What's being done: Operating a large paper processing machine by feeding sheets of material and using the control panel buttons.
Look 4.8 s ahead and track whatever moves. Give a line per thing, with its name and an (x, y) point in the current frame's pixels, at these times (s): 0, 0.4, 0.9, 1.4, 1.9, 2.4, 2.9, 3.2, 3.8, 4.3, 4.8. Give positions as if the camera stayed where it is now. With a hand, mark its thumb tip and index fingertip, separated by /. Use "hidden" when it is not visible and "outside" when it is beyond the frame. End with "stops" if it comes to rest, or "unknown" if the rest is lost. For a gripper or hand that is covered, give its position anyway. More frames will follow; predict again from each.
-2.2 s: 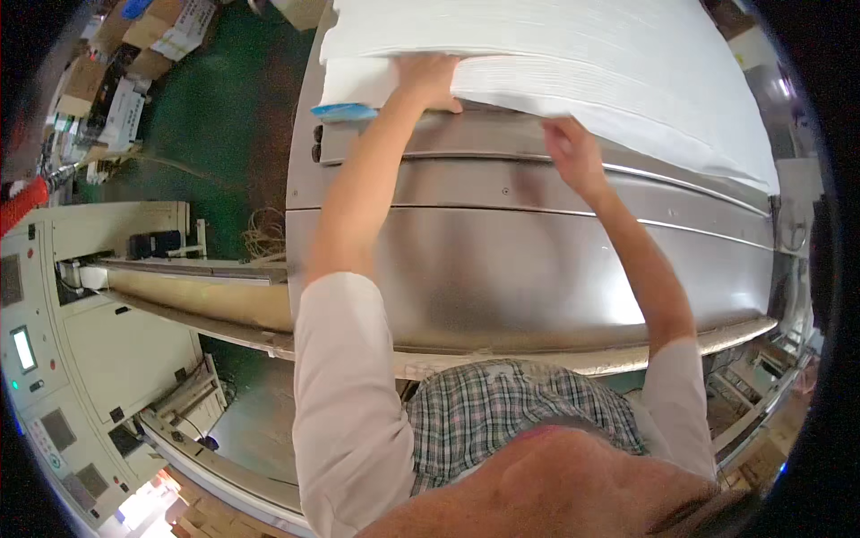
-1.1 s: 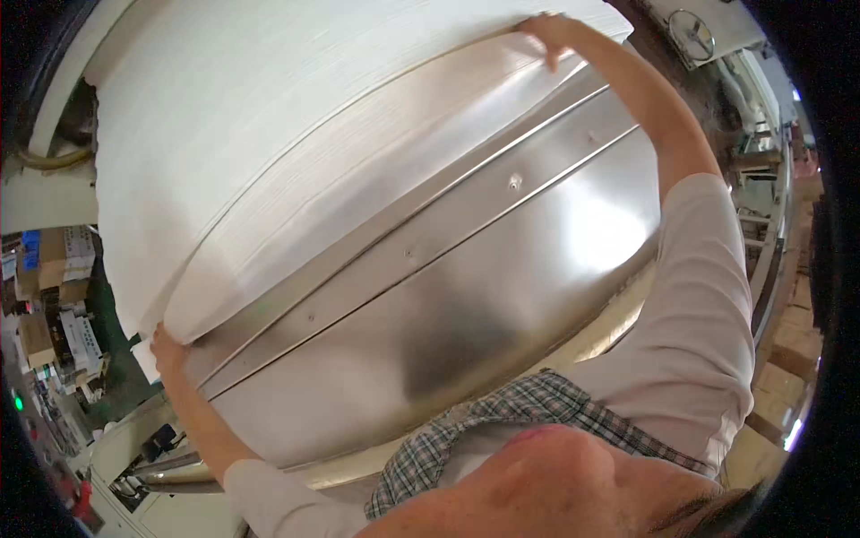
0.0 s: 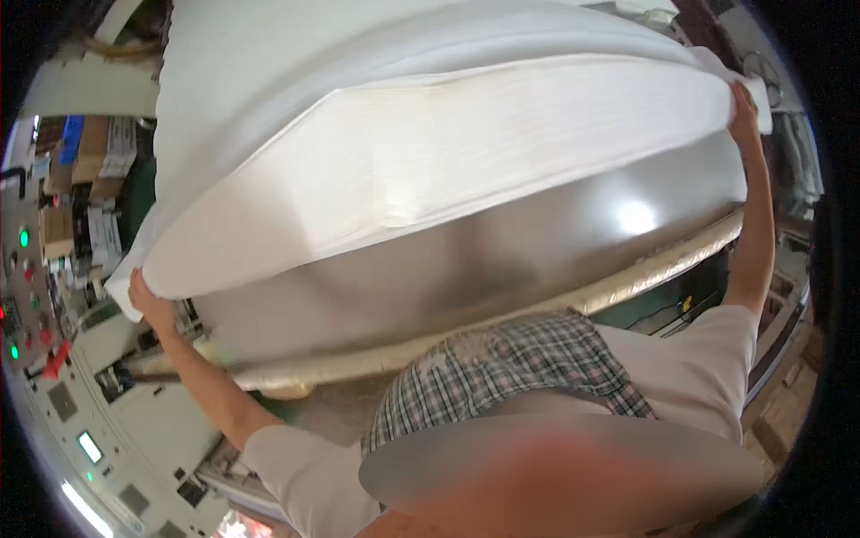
long white tissue paper bundle: (437, 148) (466, 285) (469, 281) (440, 244) (376, 261) (343, 255) (332, 269) (338, 263) (386, 237) (398, 233) (455, 225)
left hand: (166, 277)/(145, 268) (235, 356)/(220, 344) (228, 361)/(226, 337) (231, 309)/(231, 293) (337, 321)/(331, 306) (267, 319)/(256, 309) (208, 316)/(208, 310) (217, 331)/(215, 331) (254, 273)/(257, 275) (215, 326)/(212, 325) (257, 300)/(250, 296)
right hand: (728, 99)/(727, 74) (716, 197)/(712, 173) (726, 177)/(715, 159) (702, 118)/(694, 109) (550, 174)/(546, 159) (339, 306)/(327, 307) (334, 313)/(322, 313) (326, 313)/(309, 312) (348, 307)/(328, 300) (583, 193)/(575, 171) (676, 165)/(675, 157)

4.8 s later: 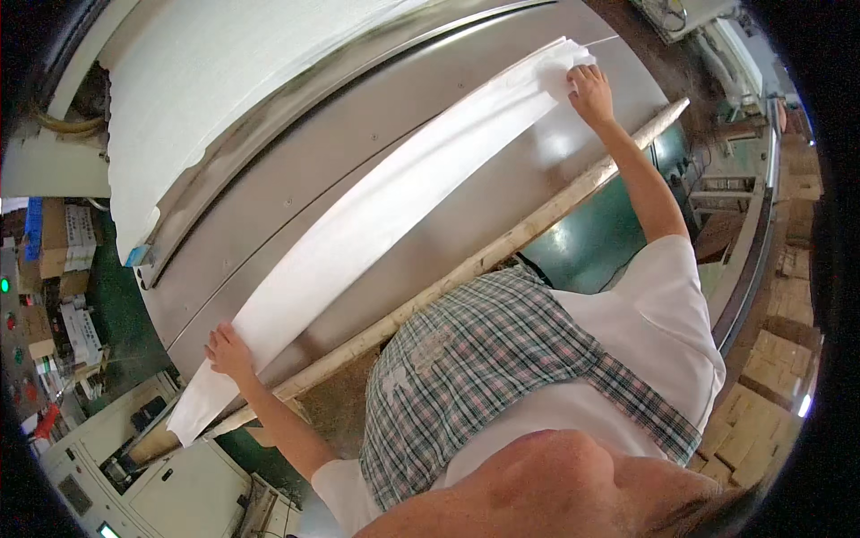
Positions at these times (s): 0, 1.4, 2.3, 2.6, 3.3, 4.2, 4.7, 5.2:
long white tissue paper bundle: (392, 199) (326, 301) (205, 404) (104, 437) stops
long white tissue paper bundle: hidden hidden hidden hidden (198, 149) (198, 157) (202, 151) (218, 143)
left hand: (228, 323)/(221, 325) (272, 346)/(241, 341) (316, 354)/(277, 332) (232, 341)/(218, 324) (122, 237)/(126, 230) (156, 205)/(154, 204) (186, 216)/(167, 192) (187, 223)/(166, 194)
right hand: (576, 84)/(572, 77) (496, 156)/(477, 153) (284, 328)/(272, 324) (305, 207)/(306, 203) (343, 189)/(343, 182) (338, 189)/(338, 183) (205, 185)/(201, 176) (235, 110)/(244, 99)

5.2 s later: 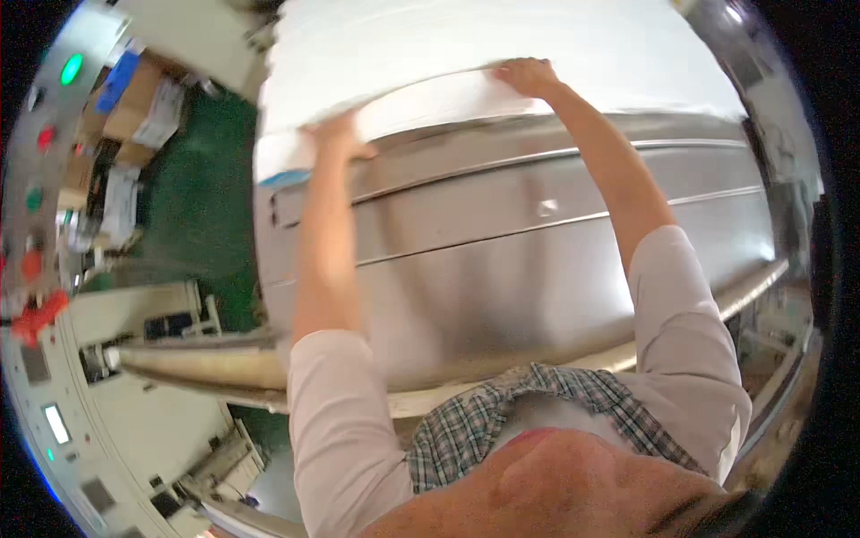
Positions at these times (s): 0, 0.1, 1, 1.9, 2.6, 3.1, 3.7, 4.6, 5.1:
long white tissue paper bundle: (450, 97) (478, 96) (575, 87) (637, 215) (611, 306) (596, 265) (588, 269) (482, 298) (560, 285)
left hand: (363, 160)/(345, 113) (344, 168)/(333, 116) (292, 189)/(284, 154) (280, 281)/(256, 255) (317, 385)/(309, 359) (310, 317)/(319, 305) (582, 325)/(588, 304) (254, 317)/(245, 311) (405, 279)/(399, 283)
right hand: (487, 76)/(491, 71) (533, 79)/(537, 67) (704, 103)/(696, 80) (762, 193)/(760, 171) (754, 248)/(748, 230) (735, 188)/(731, 173) (625, 208)/(619, 197) (555, 306)/(551, 304) (596, 297)/(592, 281)

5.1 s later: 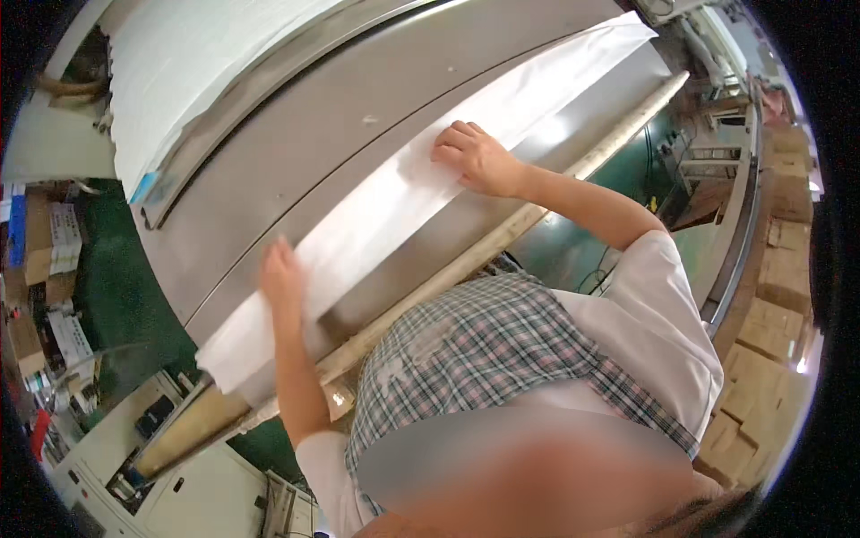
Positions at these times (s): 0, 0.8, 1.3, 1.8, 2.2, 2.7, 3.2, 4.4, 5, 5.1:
long white tissue paper bundle: (419, 178) (423, 176) (412, 190) (416, 181) (496, 114) (410, 191) (368, 264) (106, 433) stops
left hand: (280, 243)/(282, 251) (261, 291)/(246, 296) (277, 276)/(262, 280) (289, 264)/(272, 272) unknown
right hand: (460, 170)/(443, 157) (553, 83)/(539, 69) (611, 28)/(612, 25) (528, 83)/(526, 79) (593, 37)/(595, 38) (578, 23)/(567, 19) (550, 106)/(528, 100) (339, 114)/(345, 110) (386, 105)/(394, 104) (386, 106)/(394, 105)

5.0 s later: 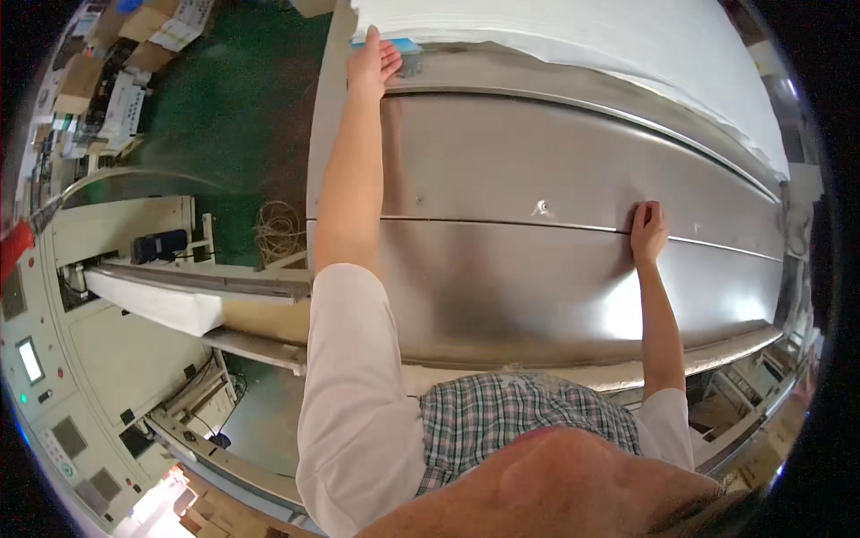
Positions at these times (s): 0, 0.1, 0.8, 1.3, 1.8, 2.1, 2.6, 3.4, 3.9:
long white tissue paper bundle: (591, 38) (582, 41) (576, 39) (561, 34) (555, 38) (565, 47) (578, 50) (633, 78) (653, 88)
left hand: (374, 32)/(387, 45) (377, 29)/(386, 39) (362, 58)/(361, 53) (352, 16)/(360, 16) (352, 18)/(361, 22) (423, 13)/(406, 13) (488, 63)/(481, 16) (428, 78)/(414, 29) (359, 82)/(361, 40)
right hand: (645, 204)/(647, 206) (645, 205)/(647, 207) (642, 204)/(645, 206) (645, 208)/(648, 212) (647, 208)/(649, 211) (648, 210)/(650, 212) (627, 146)/(629, 144) (707, 104)/(707, 88) (770, 177)/(767, 142)

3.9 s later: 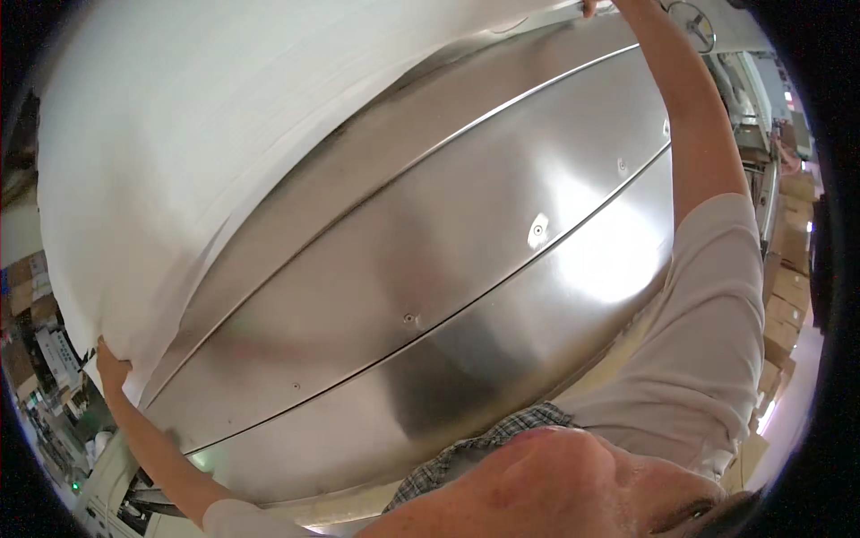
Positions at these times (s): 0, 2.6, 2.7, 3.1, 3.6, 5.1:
long white tissue paper bundle: (275, 114) (314, 231) (339, 211) (443, 349) (445, 364) (330, 349)
left hand: (124, 363)/(102, 332) (104, 423)/(79, 417) (128, 448)/(105, 443) (235, 487)/(214, 485) (248, 492)/(230, 478) (283, 452)/(260, 446)

